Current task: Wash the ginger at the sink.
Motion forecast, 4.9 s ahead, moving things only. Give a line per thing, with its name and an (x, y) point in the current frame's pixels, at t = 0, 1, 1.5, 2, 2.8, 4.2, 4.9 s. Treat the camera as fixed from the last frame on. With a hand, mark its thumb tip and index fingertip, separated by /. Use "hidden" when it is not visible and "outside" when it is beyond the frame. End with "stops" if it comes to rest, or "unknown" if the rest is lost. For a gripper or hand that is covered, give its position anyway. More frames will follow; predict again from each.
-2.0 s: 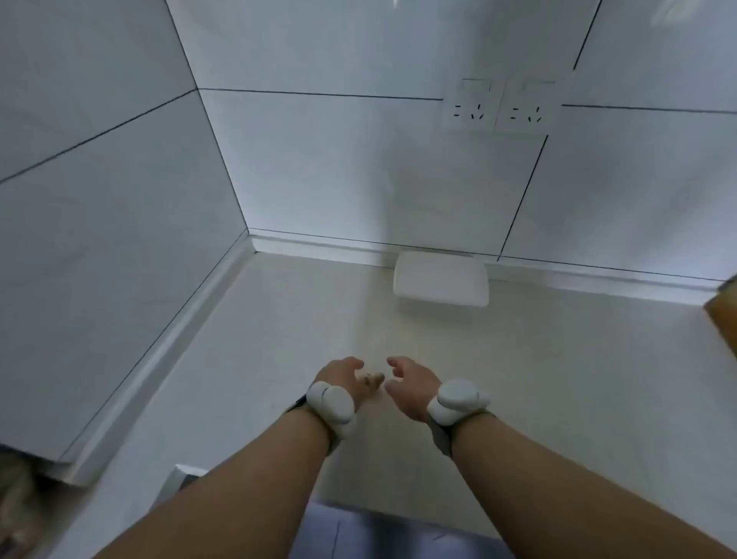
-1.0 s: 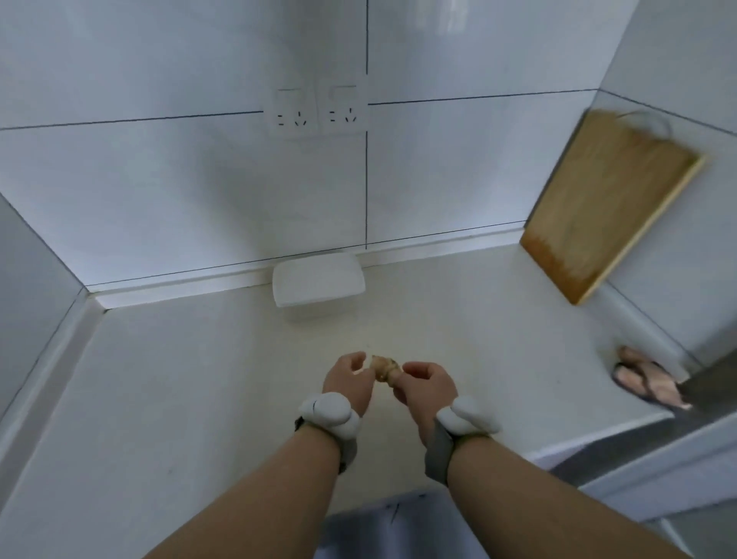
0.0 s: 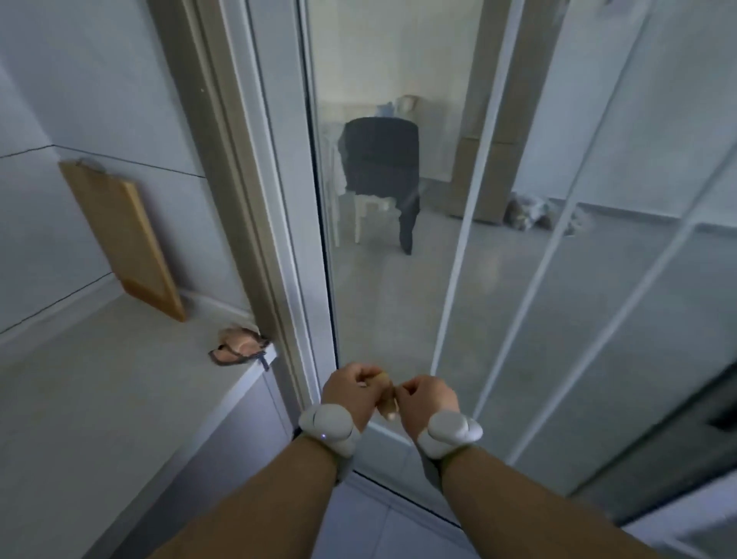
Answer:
piece of ginger: (386, 398) (725, 496) outside hidden hidden hidden hidden
left hand: (389, 377)/(383, 372) (717, 479)/(736, 475) outside unknown
right hand: (400, 389)/(393, 402) outside outside unknown

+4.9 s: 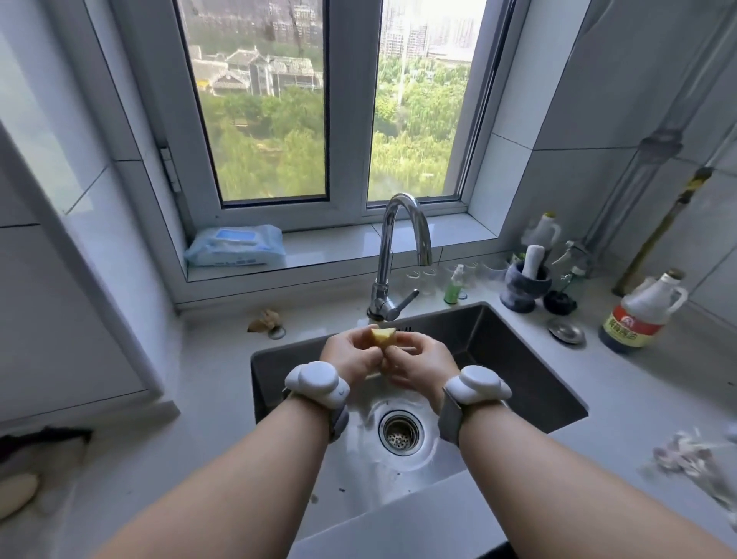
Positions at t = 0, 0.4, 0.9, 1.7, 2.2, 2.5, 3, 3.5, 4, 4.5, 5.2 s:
piece of ginger: (383, 340) (344, 333) (361, 326) (411, 324) (404, 326) (411, 331) (412, 334) (411, 335) (407, 342) (392, 334) (397, 323)
chrome faucet lever: (405, 302) (405, 302) (405, 302) (405, 302) (405, 302) (407, 300) (409, 302) (411, 301) (420, 296) stops
left hand: (378, 358)/(390, 334) (336, 342)/(335, 331) (362, 329)/(351, 327) (398, 330)/(404, 324) (407, 330)/(417, 328) (410, 318)/(416, 322) (408, 312)/(410, 321) (406, 314)/(407, 321) (401, 331)/(405, 327) (372, 328)/(399, 339) (379, 313)/(398, 318)
right hand: (382, 346)/(384, 340) (346, 342)/(352, 333) (363, 328)/(365, 328) (412, 324)/(408, 326) (415, 311)/(406, 316) (412, 291)/(402, 290) (408, 298)/(403, 296) (409, 300)/(404, 299) (414, 310)/(413, 314) (395, 335)/(384, 330) (398, 305)/(394, 312)

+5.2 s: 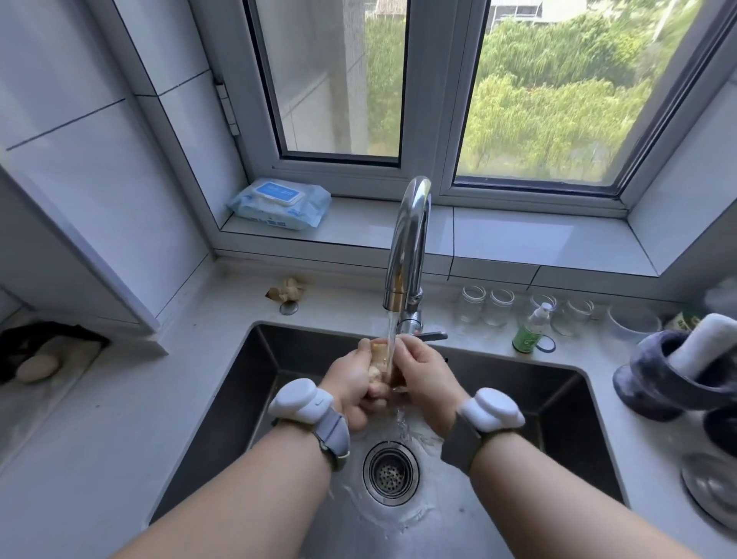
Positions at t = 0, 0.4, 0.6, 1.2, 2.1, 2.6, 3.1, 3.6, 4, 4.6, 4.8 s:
piece of ginger: (379, 362) (393, 367) (392, 366) (392, 360) (397, 354) (392, 374) (393, 382) stops
left hand: (365, 338)/(387, 354) (383, 341)/(403, 355) (377, 344)/(397, 351) (406, 352)/(407, 356) (380, 353)/(387, 341) (387, 370)/(393, 358) (383, 387)/(383, 374) (384, 382)/(385, 370) (378, 382)/(380, 375) (399, 384)/(392, 376) (398, 378)/(389, 375)
right hand: (388, 339)/(376, 346) (400, 342)/(389, 349) (403, 343)/(386, 343) (401, 341)/(397, 347) (403, 351)/(397, 348) (398, 366)/(392, 366) (383, 373)/(386, 372) (386, 370)/(387, 368) (381, 377)/(384, 370) (396, 357)/(399, 374) (410, 353)/(406, 380)

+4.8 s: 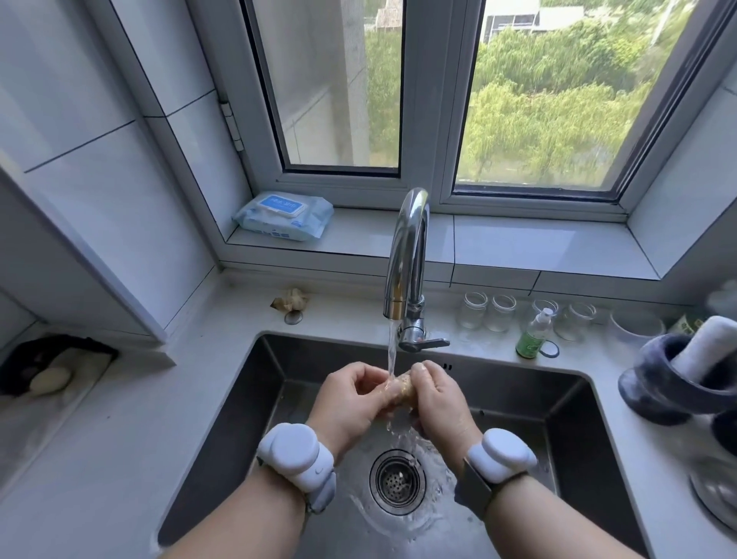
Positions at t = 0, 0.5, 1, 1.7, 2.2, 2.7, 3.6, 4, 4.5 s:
piece of ginger: (400, 390) (390, 386) (390, 385) (396, 390) (389, 380) (395, 370) stops
left hand: (401, 385)/(392, 382) (384, 382)/(378, 377) (393, 389)/(381, 378) (395, 394)/(386, 382) (370, 372)/(370, 370) (377, 364)/(382, 365) (386, 380)/(383, 384) (393, 371)/(389, 375) (395, 376)/(388, 383)
right hand: (412, 361)/(409, 386) (400, 373)/(382, 377) (397, 381)/(381, 370) (391, 387)/(381, 374) (393, 390)/(380, 367) (391, 365)/(391, 355) (391, 376)/(382, 358) (411, 359)/(388, 360) (400, 359)/(386, 370)

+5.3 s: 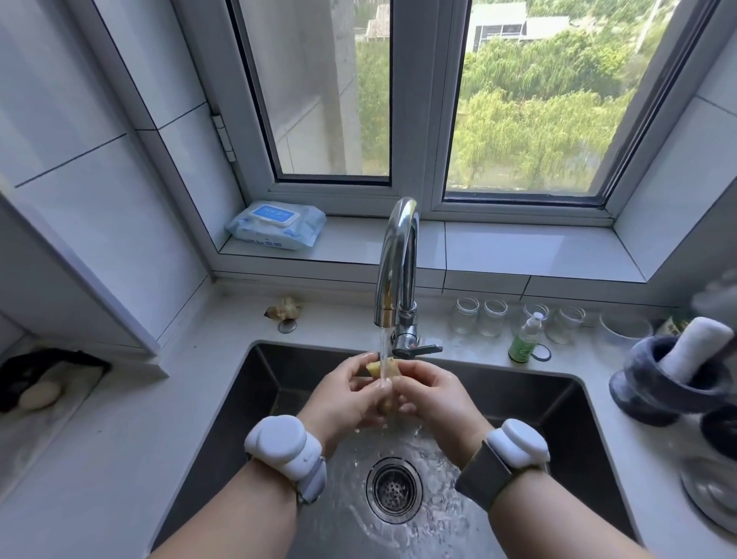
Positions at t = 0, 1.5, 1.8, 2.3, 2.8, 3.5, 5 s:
piece of ginger: (385, 378) (366, 386) (367, 386) (368, 388) (372, 386) (374, 390) (371, 395)
left hand: (389, 384)/(384, 358) (363, 376)/(382, 375) (365, 376)/(381, 370) (367, 378)/(388, 381) (367, 375)/(388, 379) (370, 380)/(391, 390) (365, 377)/(395, 386)
right hand: (388, 383)/(379, 368) (377, 389)/(371, 373) (372, 383)/(377, 383) (380, 383)/(383, 376) (388, 386)/(386, 383) (394, 388)/(388, 388) (395, 371)/(390, 381)

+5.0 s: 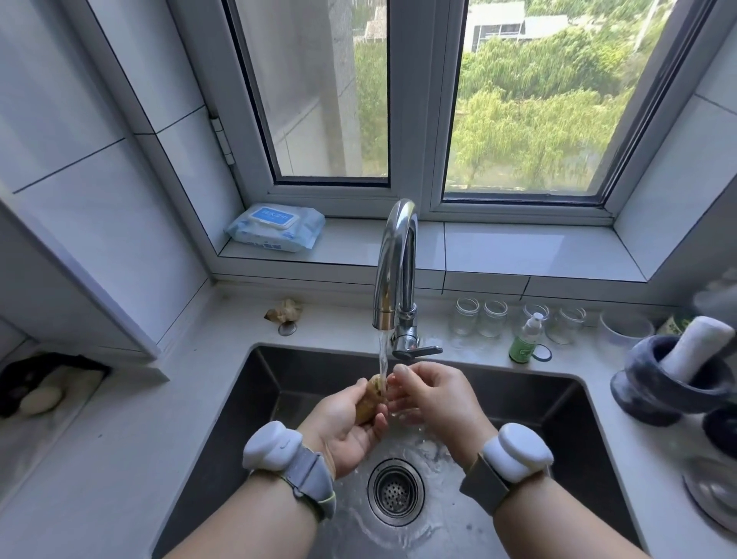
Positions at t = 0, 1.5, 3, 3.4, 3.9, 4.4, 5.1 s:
left hand: (365, 379)/(395, 388) (375, 370)/(396, 390) (374, 369)/(387, 404) (371, 373)/(386, 409) (371, 376)/(385, 411) (375, 376)/(391, 411) (378, 396)/(375, 373)
right hand: (394, 373)/(390, 383) (383, 390)/(390, 385) (377, 389)/(387, 388) (392, 389)/(386, 389) (384, 392)/(383, 387) (385, 388)/(384, 389) (402, 386)/(397, 377)

